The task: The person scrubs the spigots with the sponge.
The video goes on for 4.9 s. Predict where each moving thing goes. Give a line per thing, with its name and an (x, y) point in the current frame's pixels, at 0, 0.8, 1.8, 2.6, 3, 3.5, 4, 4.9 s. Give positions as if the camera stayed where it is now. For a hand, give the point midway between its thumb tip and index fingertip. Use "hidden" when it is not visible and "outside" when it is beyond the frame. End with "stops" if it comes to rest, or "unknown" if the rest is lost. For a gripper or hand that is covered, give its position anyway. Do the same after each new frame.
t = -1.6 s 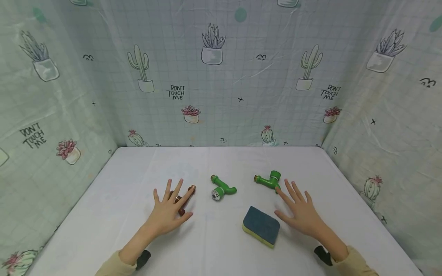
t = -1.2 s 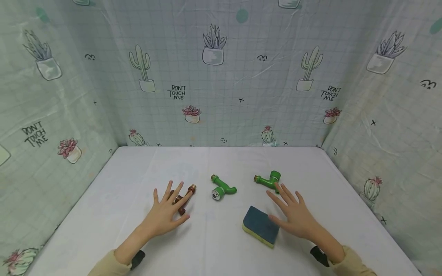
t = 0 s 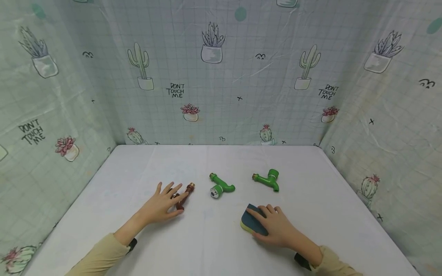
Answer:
brown spigot: (182, 199) (182, 199) (183, 198) (184, 191) (192, 192) (199, 187) (213, 195) (224, 201)
blue and yellow sponge: (257, 222) (264, 218) (269, 216) (271, 215) (268, 212) (263, 210) (256, 206) (243, 202)
left hand: (183, 203) (183, 204) (185, 208) (187, 202) (194, 192) (196, 188) (205, 194) (212, 197)
right hand: (248, 223) (257, 219) (262, 216) (263, 215) (260, 212) (256, 210) (250, 207) (236, 207)

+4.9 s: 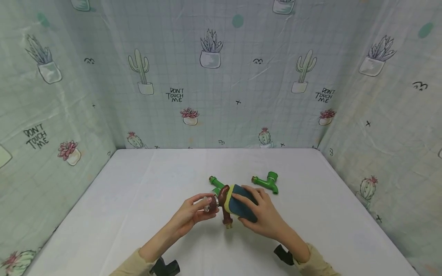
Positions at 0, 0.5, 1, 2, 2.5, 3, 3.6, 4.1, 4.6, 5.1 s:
brown spigot: (222, 202) (217, 200) (219, 200) (217, 198) (219, 201) (223, 201) (219, 199) (225, 196) (220, 192) (225, 195)
blue and yellow sponge: (242, 203) (237, 202) (237, 198) (234, 203) (237, 201) (243, 192) (237, 202) (246, 190) (239, 202) (248, 188)
left hand: (211, 198) (211, 194) (212, 191) (214, 190) (214, 192) (213, 193) (212, 190) stops
right hand: (234, 208) (230, 211) (229, 204) (225, 209) (229, 205) (236, 197) (230, 206) (239, 195) (232, 209) (241, 193)

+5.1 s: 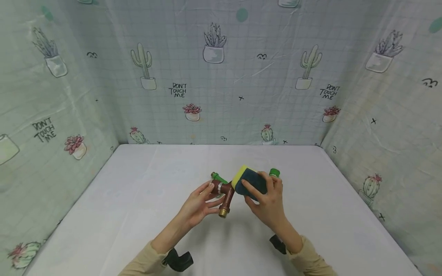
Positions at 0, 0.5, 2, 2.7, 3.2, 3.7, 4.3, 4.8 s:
brown spigot: (227, 191) (228, 187) (232, 202) (225, 218) (225, 198) (223, 196) (220, 198) (221, 199)
blue and yellow sponge: (250, 184) (251, 188) (249, 185) (238, 202) (245, 196) (250, 192) (241, 200) (241, 205)
left hand: (213, 183) (213, 181) (225, 198) (224, 186) (221, 182) (218, 183) stops
right hand: (243, 189) (245, 192) (242, 190) (230, 211) (237, 203) (241, 198) (233, 210) (235, 215)

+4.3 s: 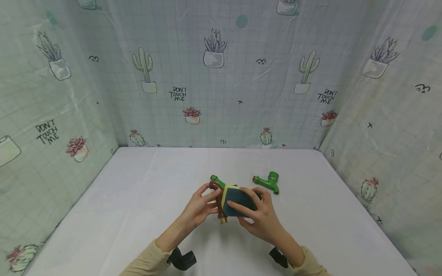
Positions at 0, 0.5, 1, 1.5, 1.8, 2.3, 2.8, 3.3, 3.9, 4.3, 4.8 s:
blue and yellow sponge: (240, 202) (240, 207) (244, 200) (248, 199) (242, 200) (244, 193) (244, 192) (243, 202) (250, 193) stops
left hand: (217, 187) (216, 188) (218, 189) (215, 188) (217, 188) (222, 193) (222, 195) (216, 189) (220, 190) (219, 189) (224, 196)
right hand: (232, 211) (234, 216) (237, 209) (241, 207) (236, 208) (236, 198) (237, 197) (238, 213) (243, 198) (249, 198) (246, 195)

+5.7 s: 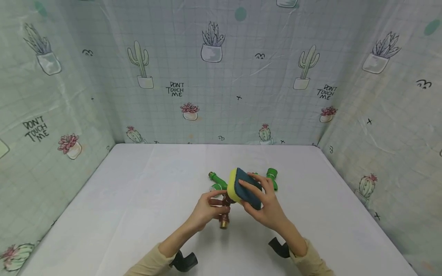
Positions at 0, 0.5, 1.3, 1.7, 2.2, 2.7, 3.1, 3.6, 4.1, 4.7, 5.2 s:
brown spigot: (226, 203) (223, 196) (220, 188) (218, 194) (218, 193) (219, 189) (223, 193) (222, 195) (223, 199) (231, 201) (231, 200)
blue and yellow sponge: (244, 188) (248, 192) (245, 200) (243, 196) (243, 190) (246, 196) (249, 195) (246, 198) (245, 192) (258, 182) (253, 192)
left hand: (228, 201) (223, 193) (220, 190) (219, 195) (218, 194) (214, 185) (221, 194) (223, 198) (225, 195) (229, 199) (229, 199)
right hand: (240, 193) (241, 203) (236, 210) (235, 201) (235, 197) (237, 206) (240, 206) (236, 208) (237, 201) (251, 188) (243, 198)

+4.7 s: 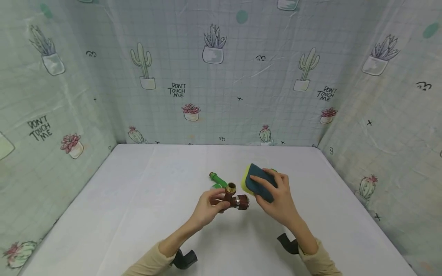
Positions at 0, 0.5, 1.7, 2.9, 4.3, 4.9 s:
brown spigot: (231, 200) (232, 199) (222, 201) (223, 192) (226, 200) (226, 202)
blue and yellow sponge: (259, 182) (253, 191) (246, 198) (249, 197) stops
left hand: (230, 198) (229, 198) (224, 198) (221, 189) (224, 195) (226, 202)
right hand: (252, 188) (243, 197) (238, 204) (242, 211) (245, 208) (244, 203)

